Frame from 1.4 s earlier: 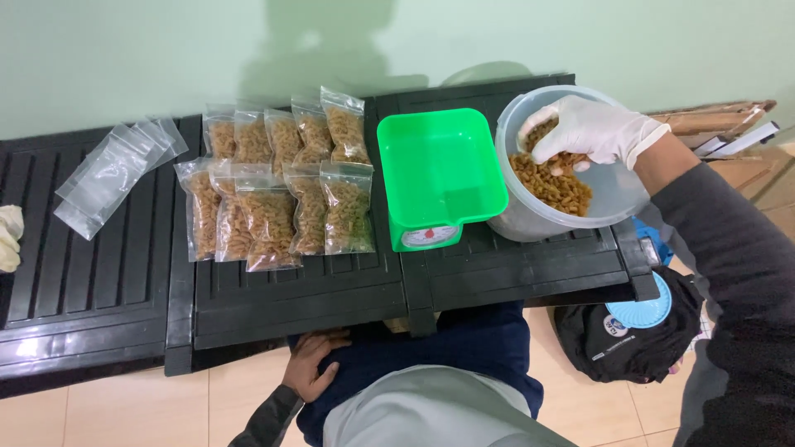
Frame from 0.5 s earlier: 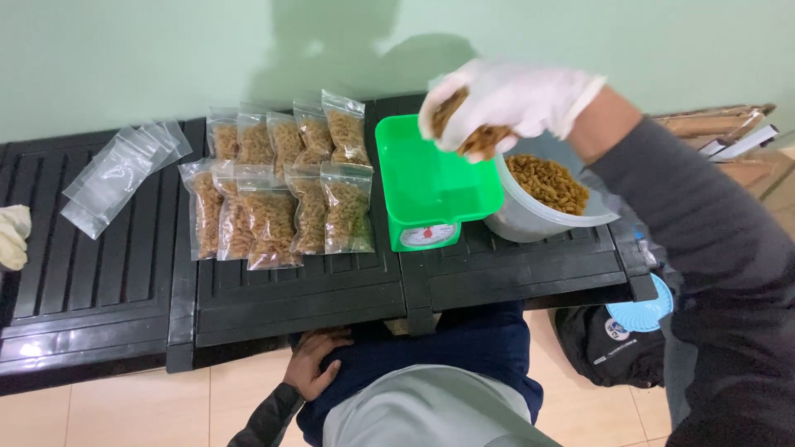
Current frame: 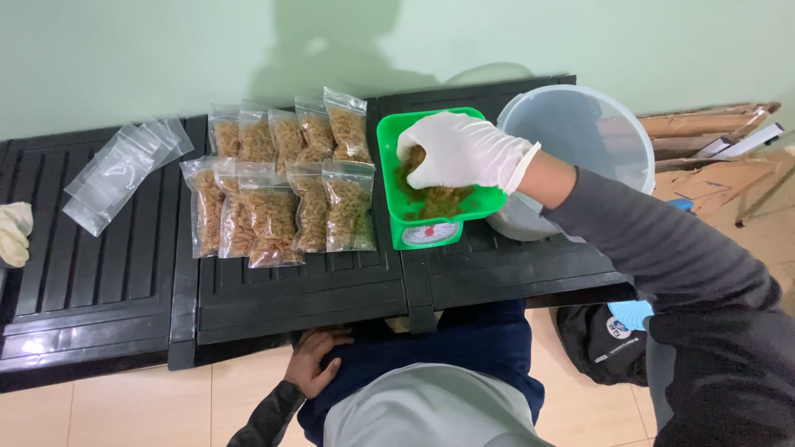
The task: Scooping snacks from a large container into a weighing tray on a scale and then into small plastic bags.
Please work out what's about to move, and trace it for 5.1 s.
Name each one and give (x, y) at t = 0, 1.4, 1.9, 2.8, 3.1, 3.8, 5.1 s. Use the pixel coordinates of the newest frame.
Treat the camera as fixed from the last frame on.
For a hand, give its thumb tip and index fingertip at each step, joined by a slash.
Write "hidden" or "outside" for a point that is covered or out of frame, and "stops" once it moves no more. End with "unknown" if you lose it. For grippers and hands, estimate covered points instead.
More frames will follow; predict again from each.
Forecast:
handful of brown snacks: hidden hidden hidden (559, 163) (572, 124) (431, 147) hidden
right hand: (419, 178)/(407, 174) (531, 202)/(517, 163) (553, 214)/(523, 191) (558, 179)/(530, 169) (549, 144)/(539, 130) (429, 162)/(414, 151) (435, 130)/(431, 135)

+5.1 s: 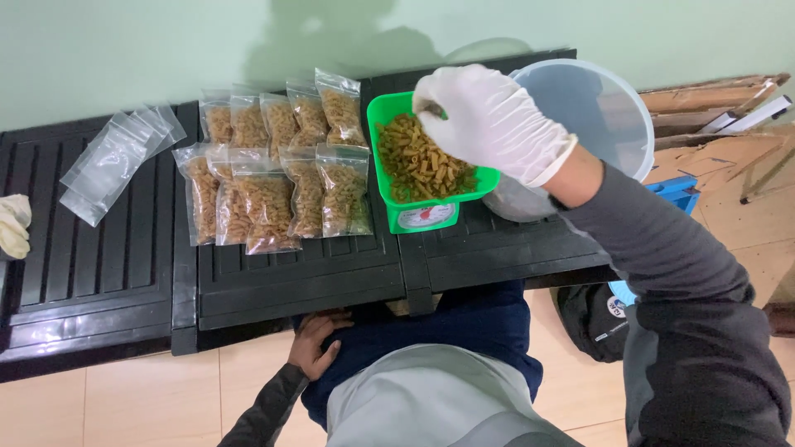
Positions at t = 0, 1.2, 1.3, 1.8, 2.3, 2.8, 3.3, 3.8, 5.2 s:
right hand: (427, 109)/(423, 114) (428, 142)/(430, 144) (442, 131)/(436, 133) (537, 118)/(537, 123) (426, 173)/(399, 155) (436, 156)/(439, 161) (456, 118)/(447, 118) (552, 137)/(539, 134) (447, 151)/(431, 153)

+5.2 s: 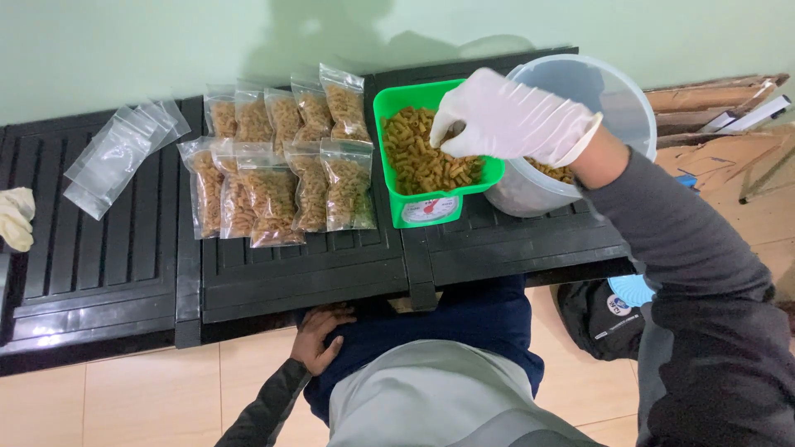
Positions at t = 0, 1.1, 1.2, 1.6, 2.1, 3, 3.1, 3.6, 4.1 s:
right hand: (451, 144)/(436, 146) (424, 179)/(390, 144) (420, 176)/(394, 148) (432, 161)/(418, 160) (449, 137)/(438, 135) (522, 95)/(509, 93) (512, 95)/(504, 94) (532, 196)/(562, 194) (550, 181)/(581, 179)

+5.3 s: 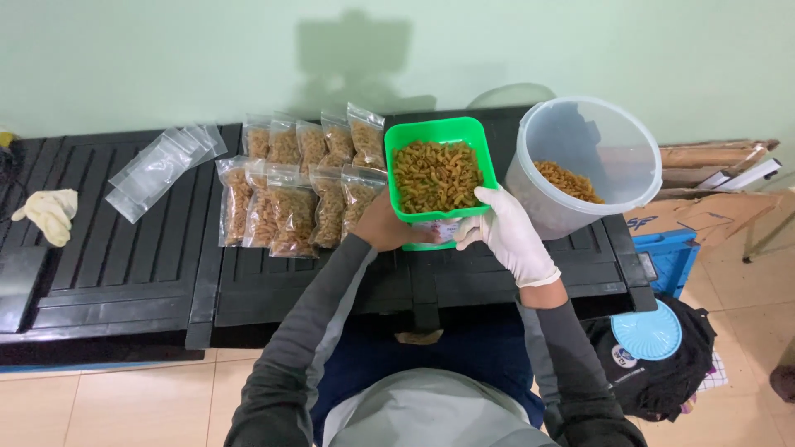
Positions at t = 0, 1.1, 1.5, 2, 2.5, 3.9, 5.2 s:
green weighing tray: (441, 168) (431, 233) (427, 229) stops
green kitchen scale: (431, 232) (421, 145) stops
small clear zip bag: (147, 183) (147, 183) (147, 183) (147, 183) (147, 183) (124, 146) (308, 308)
left hand: (444, 235)/(426, 176) (426, 170)/(409, 105) (426, 166)/(410, 103) (429, 168)/(408, 102) (324, 281)/(326, 280) (144, 162)/(111, 140) (277, 284)/(310, 261)
right hand: (478, 185)/(469, 183) (460, 254)/(456, 237) (457, 243)/(458, 236) (456, 241)/(458, 241) (472, 252)/(469, 241) (478, 254)/(475, 241) (482, 249)/(478, 240)

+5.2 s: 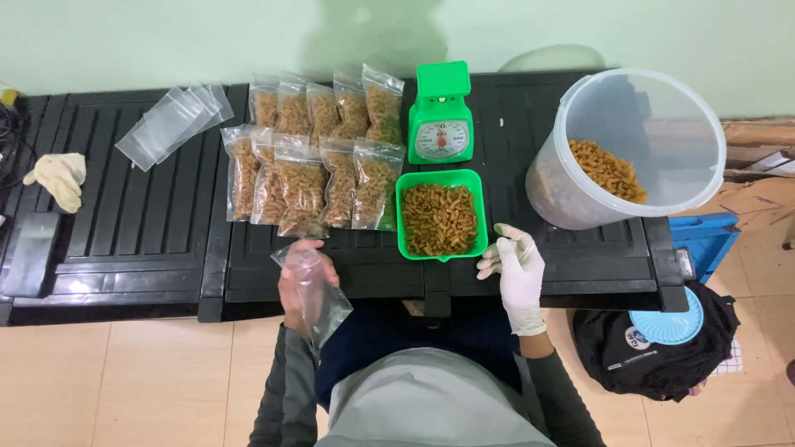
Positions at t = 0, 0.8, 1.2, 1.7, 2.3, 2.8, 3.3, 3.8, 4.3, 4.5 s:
small clear zip bag: (314, 296) (320, 291) (316, 289) (319, 292) (321, 293) (322, 291) (312, 280) (331, 213) (355, 195) (354, 137)
left hand: (284, 268)/(319, 243) (302, 253)/(327, 244) (296, 244)/(324, 238) (304, 249)/(330, 243) (309, 252)/(334, 246) (310, 253)/(337, 246) (292, 272)/(330, 234) (334, 231)/(337, 172) (360, 225)/(372, 169) (370, 172)/(370, 105)
right hand: (503, 240)/(499, 229) (503, 241)/(500, 230) (503, 241)/(500, 230) (502, 245)/(498, 232) (502, 244)/(498, 232) (500, 245)/(497, 232) (498, 247)/(497, 231) (504, 251)/(504, 228) (434, 209)/(437, 199) (433, 190)/(435, 188)

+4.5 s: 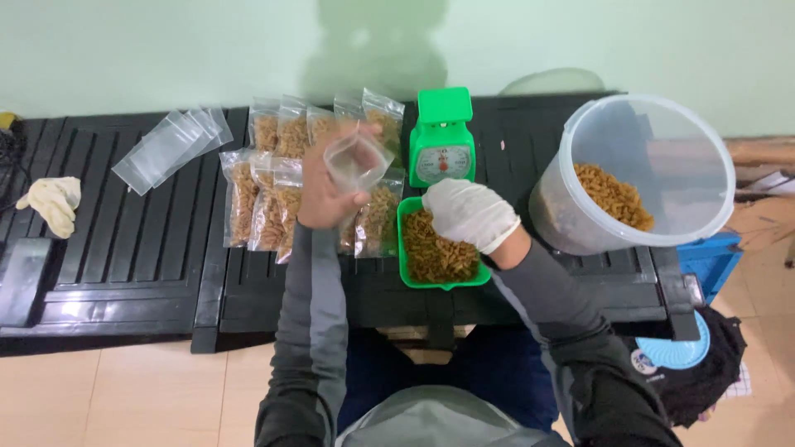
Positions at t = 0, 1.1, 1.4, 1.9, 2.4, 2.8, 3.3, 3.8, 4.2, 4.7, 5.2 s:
small clear zip bag: (356, 166) (376, 178) (393, 178) (380, 184) (384, 183) (386, 185) (371, 180) (384, 181) (391, 187) (379, 181) (381, 183)
left hand: (373, 201)/(372, 133) (393, 200)/(380, 142) (414, 202)/(396, 145) (395, 199)/(381, 154) (397, 203)/(396, 153) (404, 206)/(397, 157) (385, 204)/(375, 152) (399, 203)/(389, 151) (411, 209)/(405, 158) (393, 203)/(382, 150) (396, 204)/(383, 151)
right hand: (436, 214)/(438, 212) (435, 211)/(445, 192) (410, 226)/(414, 223) (424, 226)/(425, 224) (422, 173)/(414, 175) (409, 172)/(403, 160) (441, 224)/(440, 226) (433, 214)/(423, 212) (413, 178)/(408, 179) (436, 237)/(439, 242) (432, 225)/(436, 233)

